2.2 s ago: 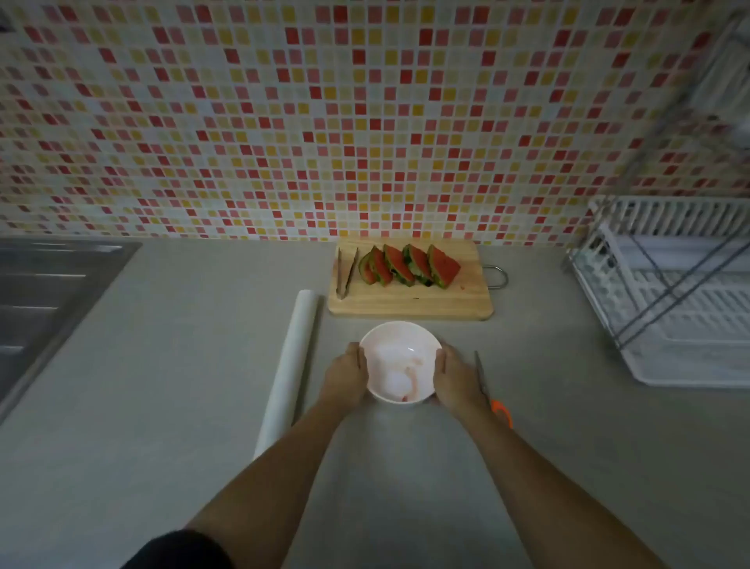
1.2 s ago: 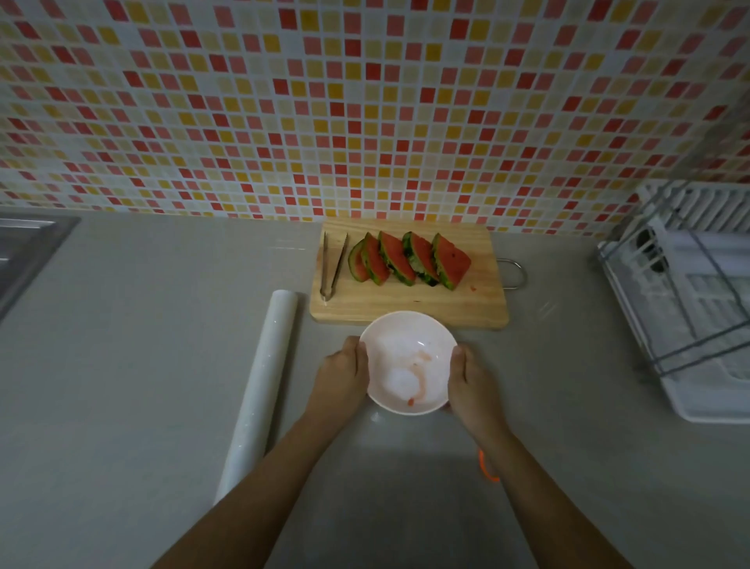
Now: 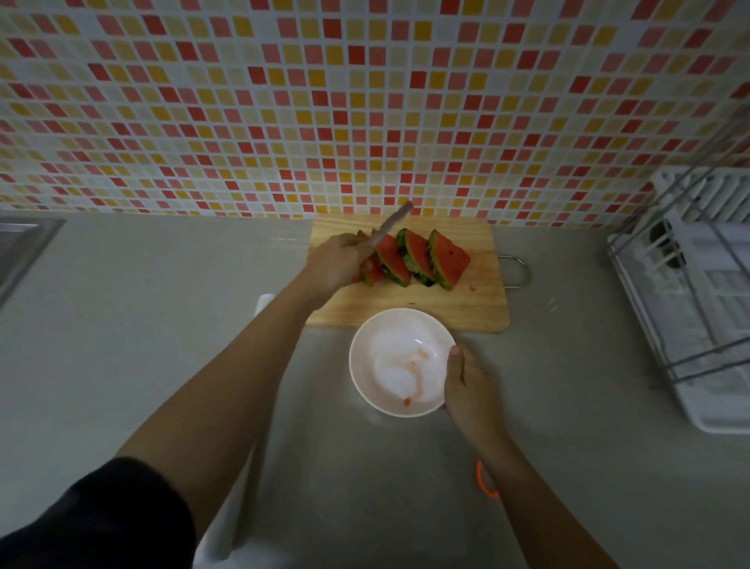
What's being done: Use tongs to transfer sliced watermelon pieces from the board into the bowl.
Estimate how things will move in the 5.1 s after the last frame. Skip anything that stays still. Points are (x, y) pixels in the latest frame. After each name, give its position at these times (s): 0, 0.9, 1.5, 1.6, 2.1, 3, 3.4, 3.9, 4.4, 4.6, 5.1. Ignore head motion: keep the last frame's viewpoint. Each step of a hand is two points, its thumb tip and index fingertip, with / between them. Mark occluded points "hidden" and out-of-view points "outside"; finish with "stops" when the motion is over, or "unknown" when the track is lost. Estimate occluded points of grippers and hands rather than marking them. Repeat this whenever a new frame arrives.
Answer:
metal tongs: (386, 228) (413, 226) (382, 339) (382, 339) (384, 233) (369, 248) (385, 322) (361, 264) (379, 268) (378, 269) (373, 376)
large watermelon slice: (448, 258) (448, 247) (410, 373) (409, 373) (396, 390) stops
watermelon slice with thick dark rind: (416, 256) (416, 256) (416, 256) (416, 256) (416, 256) (414, 283) (419, 372) (413, 387) stops
medium watermelon slice: (393, 260) (393, 260) (393, 260) (393, 260) (393, 260) (393, 260) (393, 260) (393, 260) (399, 255) (404, 254) (418, 363)
left hand: (370, 244)/(374, 256) (392, 234)/(387, 244) (363, 339)/(365, 343) (368, 341)/(360, 337) (371, 233)/(363, 251) (341, 253)/(341, 264) (364, 317)/(368, 322) (346, 263)/(342, 282) (363, 271)/(361, 282) (358, 273)/(360, 283) (345, 368)/(344, 395)
right hand: (454, 346)/(438, 349) (457, 346)/(439, 349) (458, 343)/(439, 354) (458, 342)/(438, 357) (458, 343)/(439, 364) (459, 342)/(437, 350) (459, 340)/(437, 359) (456, 341)/(437, 357) (457, 341)/(438, 355) (456, 339)/(439, 353) (461, 338)/(439, 360)

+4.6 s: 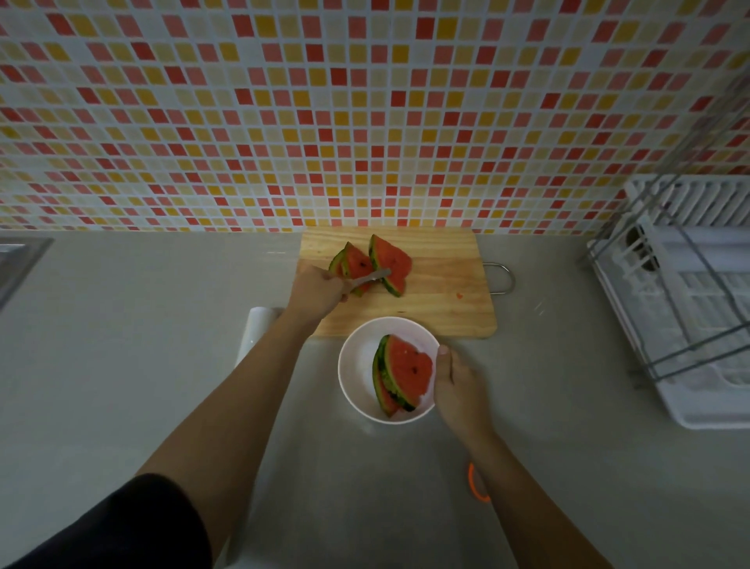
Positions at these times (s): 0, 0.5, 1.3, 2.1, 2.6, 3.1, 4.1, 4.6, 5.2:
metal tongs: (366, 279) (362, 385) (332, 306) (379, 400) (315, 293) (314, 281) (357, 390) (329, 274) (331, 261)
medium watermelon slice: (391, 264) (406, 376) (390, 377) (390, 377) (390, 377) (390, 377) hidden hidden hidden
thin watermelon slice: (359, 265) (359, 265) (356, 271) (413, 370) (411, 386) stops
small watermelon slice: (337, 264) (337, 264) (337, 264) (337, 264) (337, 264) (343, 270) (374, 377) (376, 395) (376, 395)
left hand: (347, 284)/(349, 294) (335, 378)/(334, 405) (332, 304)/(329, 321) (363, 394)/(334, 437) (307, 300)/(299, 326) (305, 292)/(310, 300) (351, 398)/(347, 418) (323, 284)/(313, 290) (337, 270)/(315, 271)
right hand: (444, 346)/(428, 361) (449, 345)/(428, 367) (447, 345)/(431, 372) (449, 343)/(431, 367) (448, 344)/(435, 378) (447, 345)/(434, 380) (447, 343)/(434, 359) (447, 344)/(432, 365) (445, 344)/(430, 370)

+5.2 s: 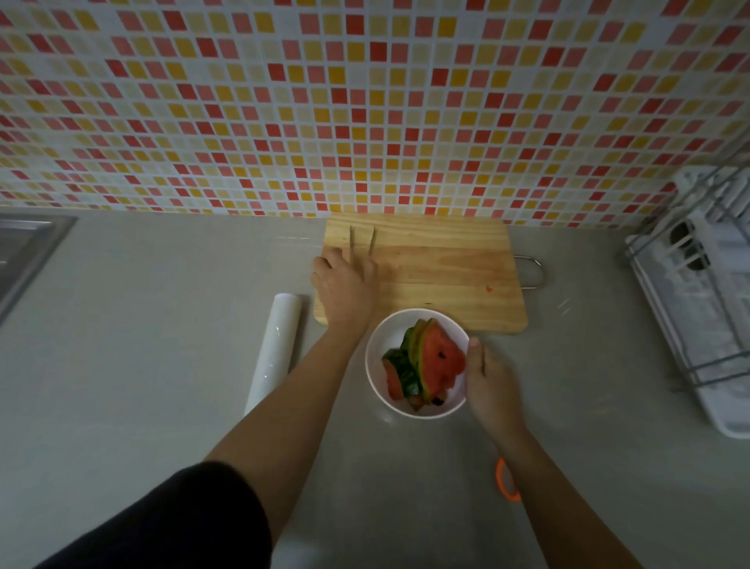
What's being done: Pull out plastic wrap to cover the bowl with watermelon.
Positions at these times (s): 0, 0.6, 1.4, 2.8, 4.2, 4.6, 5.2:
white bowl: (418, 363) (416, 408) (416, 429) (432, 486) stops
metal tongs: (360, 249) (361, 308) stops
roll of plastic wrap: (267, 370) (267, 370) (266, 400) (437, 297) (438, 245) (438, 205) (434, 206)
left hand: (365, 257)/(342, 258) (374, 362)/(378, 372) (233, 377)/(247, 389) (484, 273)/(445, 241) (495, 239)/(465, 178) (489, 191)/(457, 126) (489, 191)/(466, 120)
right hand: (475, 338)/(458, 364) (476, 371)/(459, 390) (479, 397)/(468, 408) (535, 122)/(539, 105) (579, 80)/(577, 87) (549, 131)/(539, 147) (542, 84)/(535, 97)

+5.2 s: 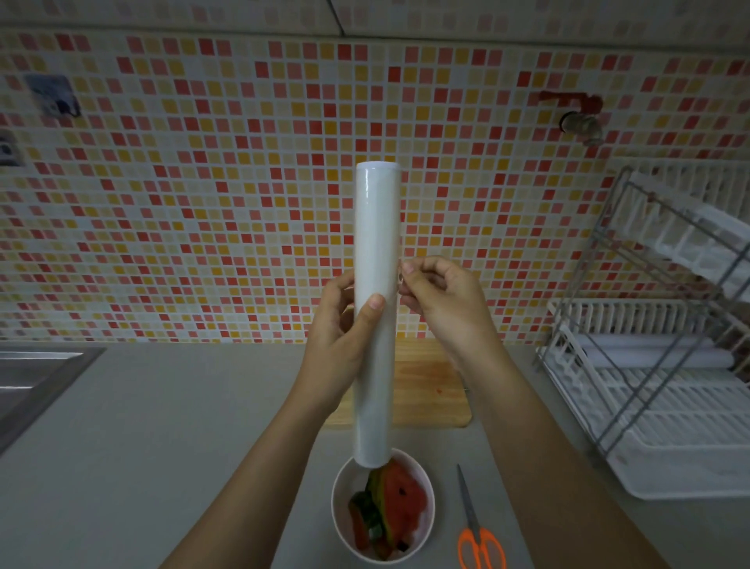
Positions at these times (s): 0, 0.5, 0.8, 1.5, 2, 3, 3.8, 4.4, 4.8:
roll of plastic wrap: (375, 314) (372, 292) (373, 284) (371, 262) (369, 255) (378, 404) (377, 489) (341, 494) (324, 497)
left hand: (382, 297)/(374, 274) (371, 280)/(372, 257) (370, 269)/(376, 249) (370, 248)/(372, 232) (365, 238)/(372, 229) (402, 361)/(379, 365) (391, 433)/(373, 449) (369, 439)/(337, 451) (349, 453)/(322, 459)
right hand: (402, 262)/(399, 266) (396, 282)/(400, 285) (403, 288)/(402, 298) (395, 342)/(398, 352) (400, 362)/(403, 372) (434, 352)/(424, 375) (453, 445)/(442, 461) (449, 455)/(443, 477) (435, 454)/(433, 481)

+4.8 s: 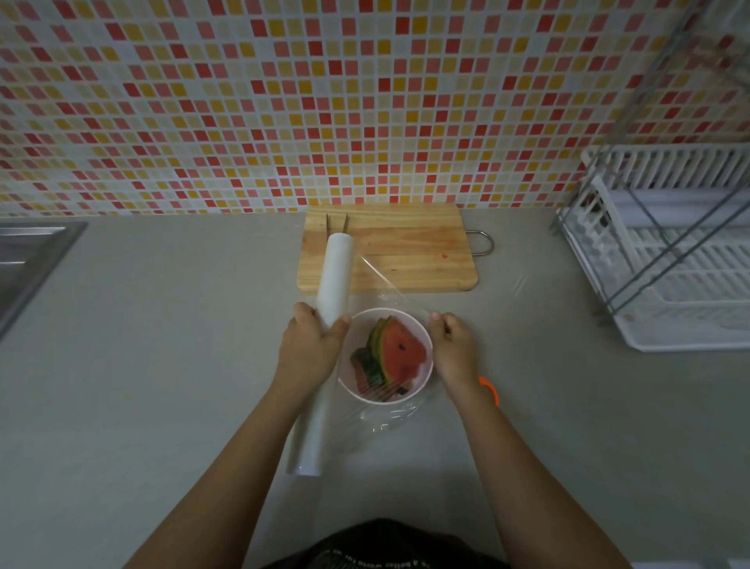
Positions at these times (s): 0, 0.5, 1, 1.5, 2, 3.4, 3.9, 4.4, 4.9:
white bowl: (384, 355) (384, 355) (384, 355) (384, 355) (384, 355) (384, 355) (391, 345) (394, 341) (394, 340)
left hand: (346, 313)/(319, 319) (337, 320)/(319, 318) (334, 320)/(320, 320) (334, 322)/(319, 321) (333, 321)/(318, 323) (336, 335)/(312, 340) (336, 334)/(325, 348) (337, 352)/(321, 352) (325, 372)/(322, 378)
right hand: (436, 314)/(433, 338) (427, 322)/(426, 311) (421, 329)/(419, 320) (451, 339)/(442, 346) (442, 357)/(441, 356) (425, 307)/(407, 300) (424, 310)/(409, 320) (428, 303)/(415, 318) (433, 301)/(420, 317)

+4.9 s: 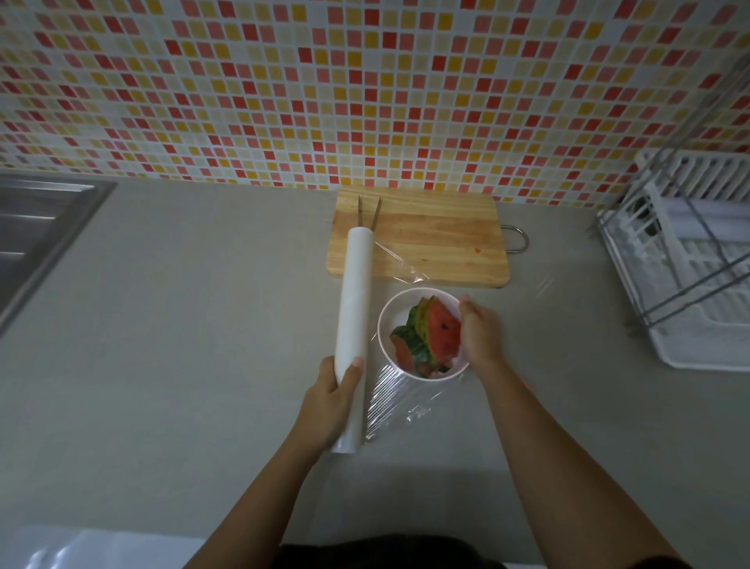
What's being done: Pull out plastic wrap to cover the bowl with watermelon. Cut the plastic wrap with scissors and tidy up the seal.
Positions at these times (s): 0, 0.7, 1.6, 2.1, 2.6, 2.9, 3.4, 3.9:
orange-handled scissors: (514, 389) (514, 389) (514, 389) (506, 400) (536, 403) (454, 456) (363, 554) outside
left hand: (355, 359)/(349, 364) (346, 369)/(348, 384) (347, 367)/(346, 380) (346, 368)/(346, 385) (345, 367)/(348, 382) (343, 365)/(348, 377) stops
right hand: (465, 297)/(449, 311) (467, 296)/(453, 309) (477, 288)/(459, 313) (504, 386)/(517, 382) (522, 377)/(527, 368) (430, 360)/(438, 348) (364, 440)/(373, 439) (357, 528)/(363, 526)

